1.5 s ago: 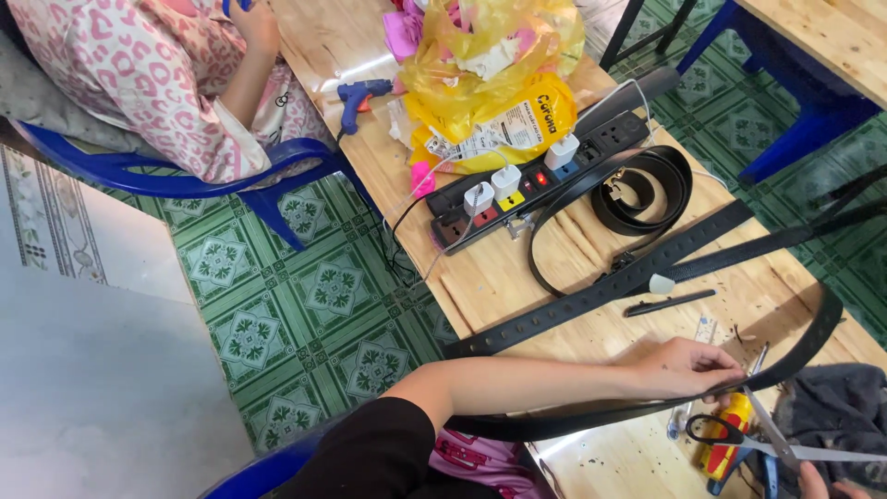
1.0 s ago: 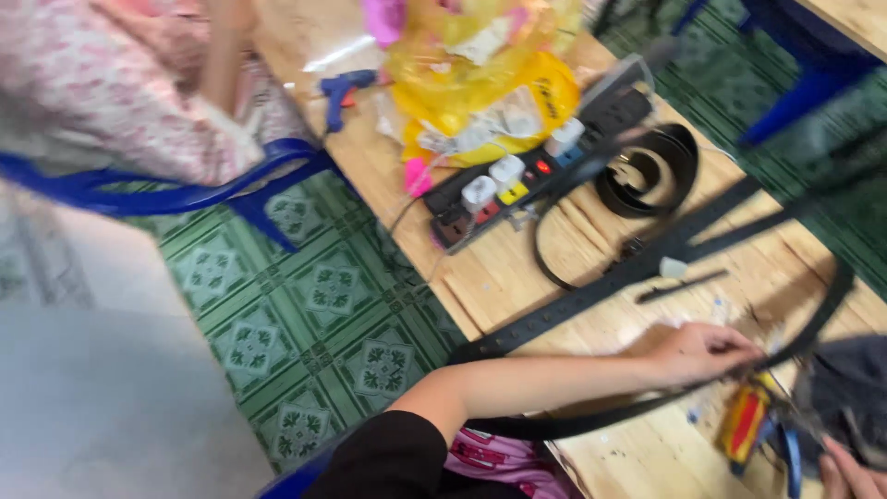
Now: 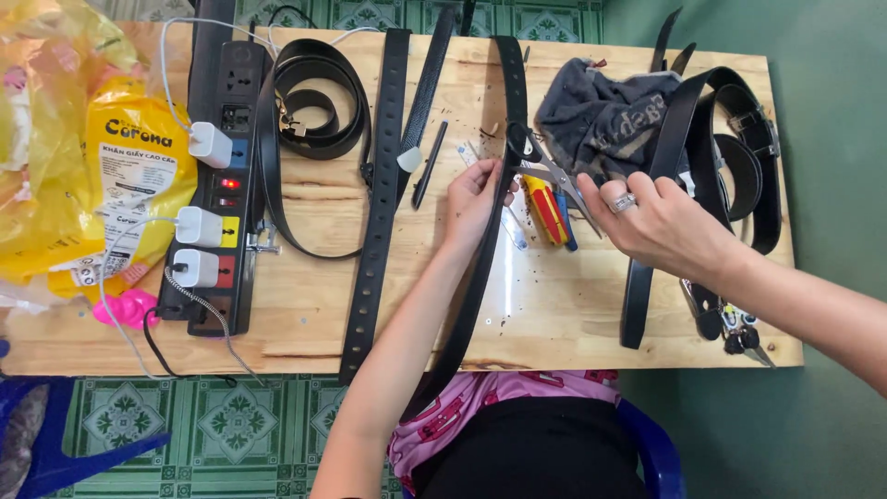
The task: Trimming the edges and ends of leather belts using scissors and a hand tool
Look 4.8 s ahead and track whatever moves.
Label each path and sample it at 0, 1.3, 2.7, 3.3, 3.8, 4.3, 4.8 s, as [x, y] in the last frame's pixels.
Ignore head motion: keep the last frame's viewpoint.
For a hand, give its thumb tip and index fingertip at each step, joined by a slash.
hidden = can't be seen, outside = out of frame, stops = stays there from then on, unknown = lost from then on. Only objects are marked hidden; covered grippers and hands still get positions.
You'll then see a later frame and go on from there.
black-handled scissors: [561, 177] [553, 168] [556, 163] [550, 155] [548, 162] [556, 162] [545, 159]
right hand: [616, 203]/[582, 178] [621, 145]/[583, 133] [606, 176]/[593, 166] [571, 163]/[565, 139] [582, 157]/[594, 150] [594, 197]/[585, 162] [595, 176]/[587, 168]

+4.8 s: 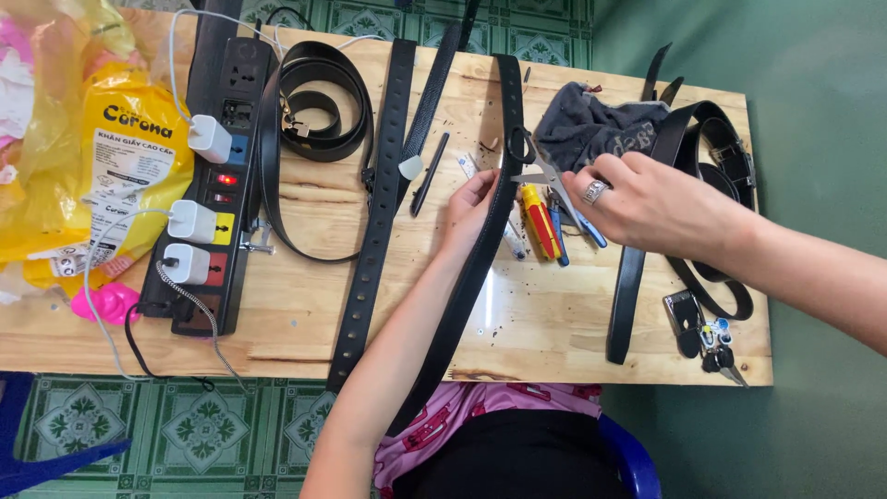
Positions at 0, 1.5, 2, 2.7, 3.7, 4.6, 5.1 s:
black-handled scissors: [550, 177] [562, 177] [569, 168] [567, 199] [556, 190] [547, 187] [565, 200]
right hand: [598, 196]/[590, 188] [619, 158]/[588, 159] [620, 151]/[582, 152] [592, 199]/[578, 229] [606, 189]/[590, 170] [601, 221]/[594, 209] [592, 205]/[589, 202]

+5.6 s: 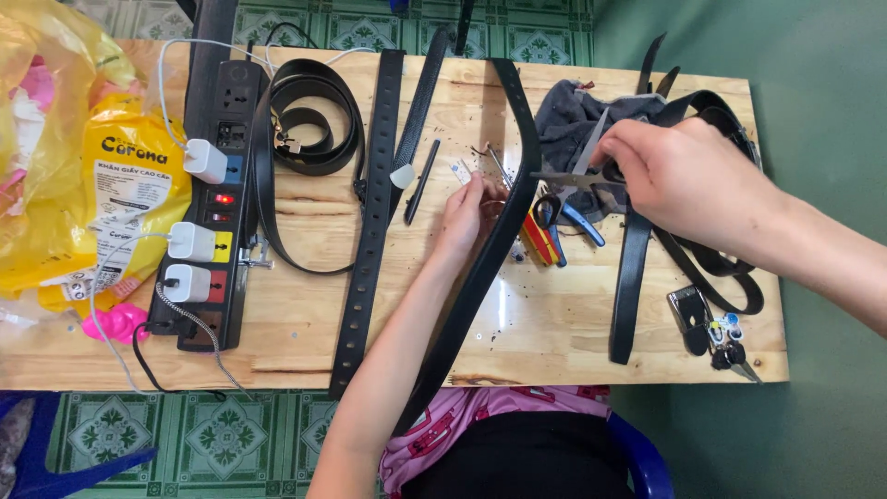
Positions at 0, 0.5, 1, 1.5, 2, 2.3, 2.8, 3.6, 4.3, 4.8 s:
black leather belt strap: [507, 226] [517, 230] [492, 231] [490, 215] [480, 206] [481, 204] [478, 207] [478, 206] [480, 218] [481, 225]
black-handled scissors: [577, 179] [586, 205] [675, 175] [596, 143] [593, 131] [591, 132] [588, 132] [590, 134] [585, 142] [583, 147]
left hand: [484, 175]/[499, 193] [522, 202]/[519, 203] [498, 183]/[493, 179] [498, 186]/[471, 140] [481, 189]/[475, 149] [483, 189]/[474, 150] [481, 189]/[472, 148] [479, 187]/[473, 151] [494, 183]/[487, 164] [497, 188]/[487, 169]
right hand: [617, 143]/[596, 165] [637, 218]/[626, 223] [688, 191]/[686, 179] [597, 182]/[599, 153] [596, 175]/[596, 161] [591, 178]/[588, 166] [595, 175]/[592, 165] [594, 176]/[591, 169] stops

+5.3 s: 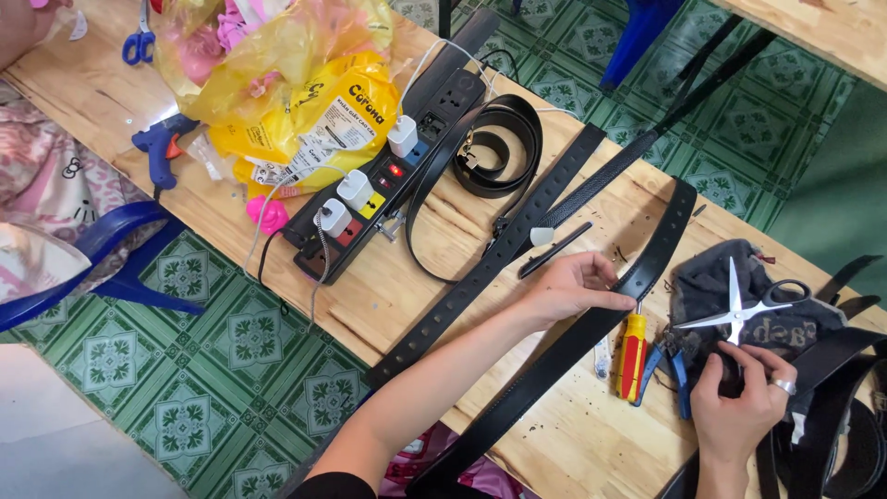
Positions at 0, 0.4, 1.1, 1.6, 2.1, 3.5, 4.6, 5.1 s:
black leather belt strap: [589, 327] [587, 330] [600, 324] [642, 359] [637, 355] [615, 342] stops
left hand: [626, 307]/[613, 277] [634, 307]/[636, 296] [642, 313]/[641, 268] [658, 359]/[672, 322] [649, 361]/[666, 312] [646, 339]/[647, 304] [655, 330]/[655, 292] [648, 328]/[646, 292]
right hand: [721, 354]/[726, 343] [720, 349]/[724, 339] [732, 356]/[741, 347] [687, 364]/[694, 354] [673, 353]/[686, 352] [709, 355]/[709, 358] [698, 362]/[699, 368] [696, 358]/[695, 367]

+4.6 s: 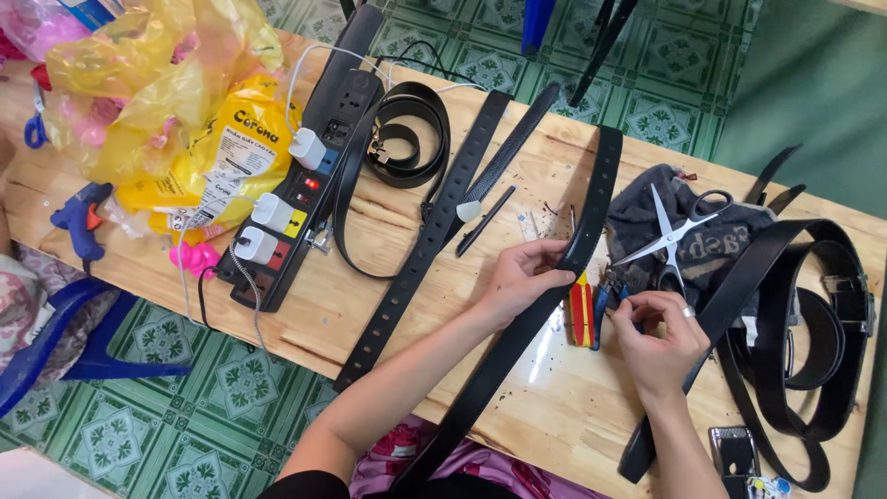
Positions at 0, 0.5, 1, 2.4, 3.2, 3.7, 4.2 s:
black leather belt strap: [552, 295] [550, 295] [548, 294] [534, 285] [541, 276] [531, 268] [517, 262]
left hand: [579, 277]/[573, 241] [578, 277]/[571, 242] [575, 277]/[572, 242] [556, 251]/[558, 245] [565, 256]/[565, 243] [565, 255]/[540, 219] [536, 229]/[545, 216]
right hand: [631, 297]/[631, 302] [626, 294]/[625, 302] [613, 297]/[617, 299] [646, 295]/[643, 294] [625, 292]/[624, 290] [609, 300]/[628, 316] [592, 316]/[619, 302]

